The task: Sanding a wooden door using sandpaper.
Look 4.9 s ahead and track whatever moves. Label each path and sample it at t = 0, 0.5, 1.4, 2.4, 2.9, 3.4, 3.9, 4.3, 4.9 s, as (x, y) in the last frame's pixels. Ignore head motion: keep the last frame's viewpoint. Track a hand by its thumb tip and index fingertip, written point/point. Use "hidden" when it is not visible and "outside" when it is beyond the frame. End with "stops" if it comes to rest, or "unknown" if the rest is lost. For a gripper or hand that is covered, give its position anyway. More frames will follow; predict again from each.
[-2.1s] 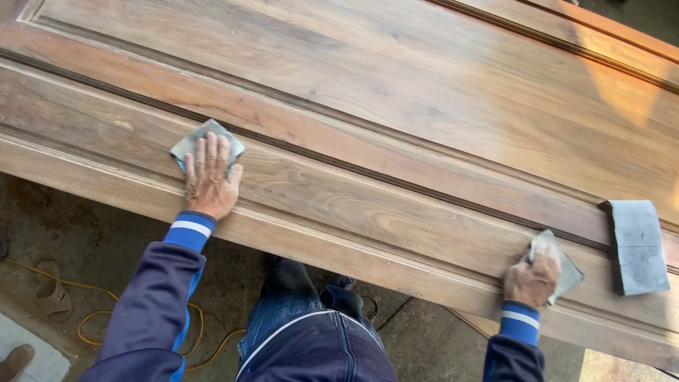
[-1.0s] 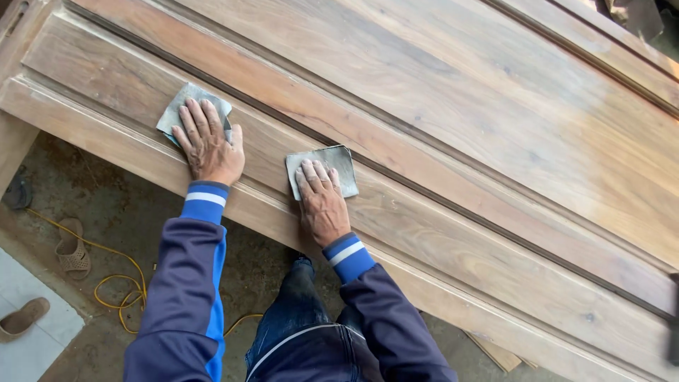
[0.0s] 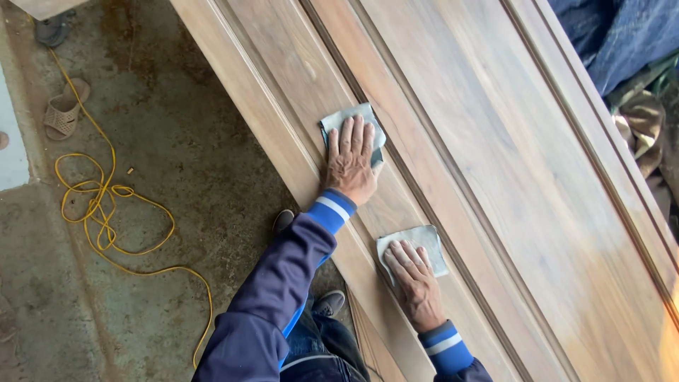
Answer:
folded gray-blue sandpaper: (353, 133) (243, 9) (365, 205) (255, 7) (256, 48) (249, 26) (240, 65) (231, 71) (220, 30)
worn gray sandpaper square: (412, 253) (291, 81) (442, 299) (367, 219) (327, 153) (290, 93) (365, 173) (349, 172) (330, 138)
left hand: (382, 165)/(369, 124) (276, 26)/outside (386, 237)/(377, 191) (281, 36)/outside (281, 76)/(267, 39) (275, 50)/(262, 13) (224, 44)/(242, 56) (218, 51)/(230, 67) (214, 39)/(208, 41)
right hand: (396, 275)/(388, 252) (277, 100)/(267, 78) (410, 287)/(403, 266) (358, 235)/(359, 211) (318, 172)/(315, 147) (283, 112)/(280, 85) (356, 188)/(361, 172) (345, 180)/(341, 180) (325, 155)/(329, 143)

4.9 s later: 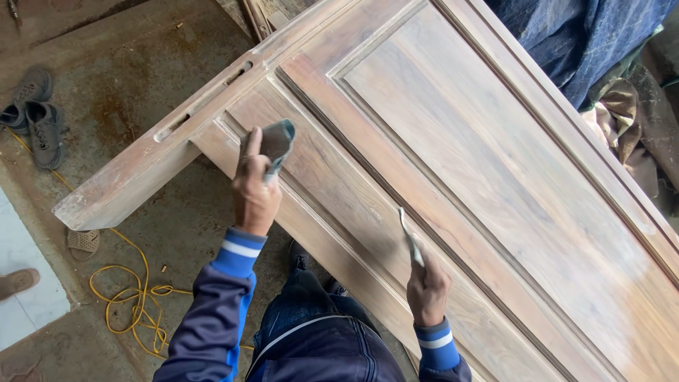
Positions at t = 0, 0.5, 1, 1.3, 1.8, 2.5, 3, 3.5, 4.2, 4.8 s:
folded gray-blue sandpaper: (275, 146) (301, 145) (275, 102) (351, 183) (380, 198) (302, 141) (305, 155) (292, 148) (291, 145) (303, 142)
worn gray sandpaper square: (411, 239) (347, 177) (381, 204) (455, 260) (457, 267) (462, 272) (475, 293) (399, 222) (435, 298) (342, 247)
left hand: (271, 157)/(263, 160) (315, 171)/(308, 129) (301, 131)/(282, 89) (349, 201)/(350, 163) (384, 222)/(386, 189) (327, 165)/(318, 133) (325, 179)/(308, 142) (313, 171)/(300, 134) (310, 166)/(296, 131) (314, 173)/(310, 136)
right hand: (412, 258)/(411, 243) (343, 195)/(336, 173) (382, 225)/(380, 204) (453, 280)/(450, 260) (452, 284)/(453, 263) (456, 290)/(455, 271) (470, 314)/(470, 292) (399, 240)/(391, 220) (437, 318)/(425, 298) (333, 271)/(333, 247)

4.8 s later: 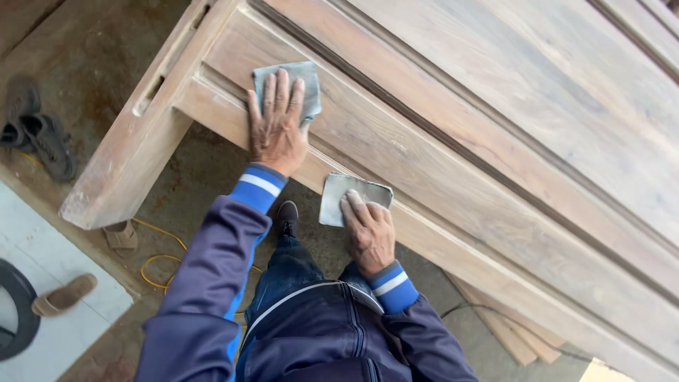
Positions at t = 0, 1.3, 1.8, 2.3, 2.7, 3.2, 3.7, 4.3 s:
folded gray-blue sandpaper: (287, 91) (259, 77) (267, 75) (263, 78) (247, 84) (252, 97) (256, 109) (269, 108)
worn gray sandpaper square: (355, 201) (462, 259) (491, 280) (472, 236) (517, 231) (378, 129) (303, 29) outside
left hand: (308, 125)/(293, 82) (275, 116)/(272, 79) (279, 110)/(277, 72) (269, 107)/(265, 75) (261, 118)/(259, 84) (268, 130)/(263, 81) (269, 141)/(262, 92) (278, 102)/(267, 98)
right hand: (351, 227)/(346, 202) (447, 277)/(460, 255) (477, 293)/(487, 277) (466, 249)/(470, 230) (502, 244)/(513, 227) (395, 128)/(385, 124) (302, 48)/(297, 32) outside

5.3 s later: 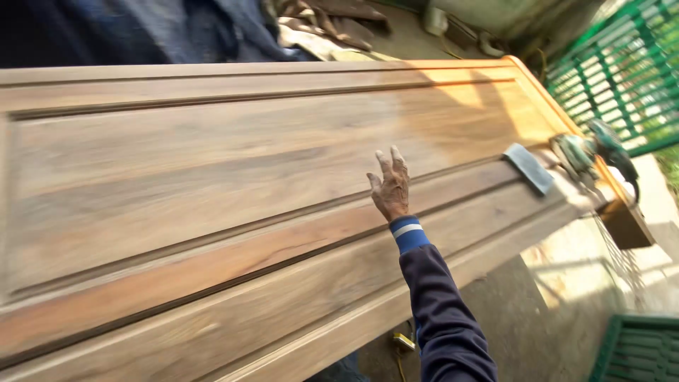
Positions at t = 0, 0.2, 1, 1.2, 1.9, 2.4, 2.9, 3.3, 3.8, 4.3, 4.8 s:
folded gray-blue sandpaper: hidden hidden hidden (363, 354) (363, 354) (363, 354) (363, 354) (363, 354) (363, 354) (363, 354) (345, 353)
light blue sandpaper sheet: (528, 169) (528, 169) (544, 229) (500, 296) outside outside outside outside outside (417, 366) (456, 337)
right hand: (372, 177)/(381, 153) (483, 184)/(500, 172) (553, 250)/(552, 246) (521, 303)/(519, 295) outside outside outside outside outside (413, 378)/(412, 350) (455, 352)/(443, 326)

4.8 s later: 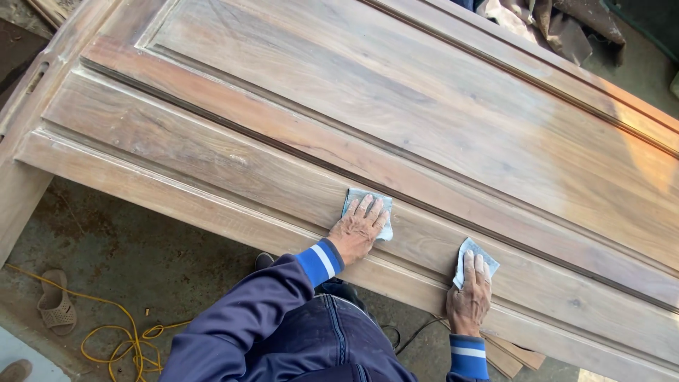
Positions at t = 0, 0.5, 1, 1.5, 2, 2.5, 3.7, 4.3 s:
folded gray-blue sandpaper: (368, 213) (205, 162) (189, 144) (192, 144) (189, 144) (188, 144) (172, 144) (120, 123)
light blue sandpaper sheet: (474, 264) (385, 224) (340, 217) (351, 223) (297, 187) (319, 190) (351, 241) (259, 189)
left hand: (372, 239)/(384, 208) (216, 185)/(222, 155) (211, 173)/(209, 139) (213, 171)/(210, 136) (211, 170)/(208, 137) (211, 171)/(208, 138) (189, 171)/(188, 139) (146, 147)/(139, 112)
right hand: (463, 278)/(469, 253) (380, 243)/(373, 214) (333, 233)/(333, 204) (348, 237)/(347, 210) (318, 203)/(309, 175) (325, 209)/(323, 177) (365, 263)/(358, 225) (266, 209)/(259, 174)

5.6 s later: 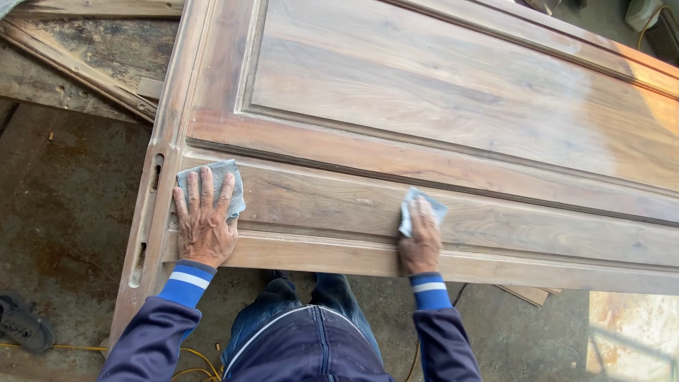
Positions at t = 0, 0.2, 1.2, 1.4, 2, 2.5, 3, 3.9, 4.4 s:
folded gray-blue sandpaper: (211, 191) (210, 191) (206, 185) (203, 188) (256, 231) (282, 259) (277, 271) (257, 273) (259, 266)
light blue sandpaper sheet: (422, 212) (370, 199) (485, 212) (372, 200) (499, 223) (503, 211) (251, 207) (381, 225) (303, 216)
left hand: (237, 214)/(229, 174) (237, 215)/(228, 176) (233, 208)/(223, 171) (233, 211)/(222, 174) (286, 230)/(261, 212) (307, 246)/(277, 245) (304, 259)/(271, 259) (275, 267)/(242, 270) (276, 259)/(244, 263)
right hand: (412, 228)/(413, 201) (367, 221)/(367, 191) (453, 219)/(457, 197) (376, 222)/(374, 190) (501, 238)/(486, 217) (498, 222)/(482, 212) (284, 229)/(249, 221) (383, 232)/(355, 229) (319, 230)/(285, 227)

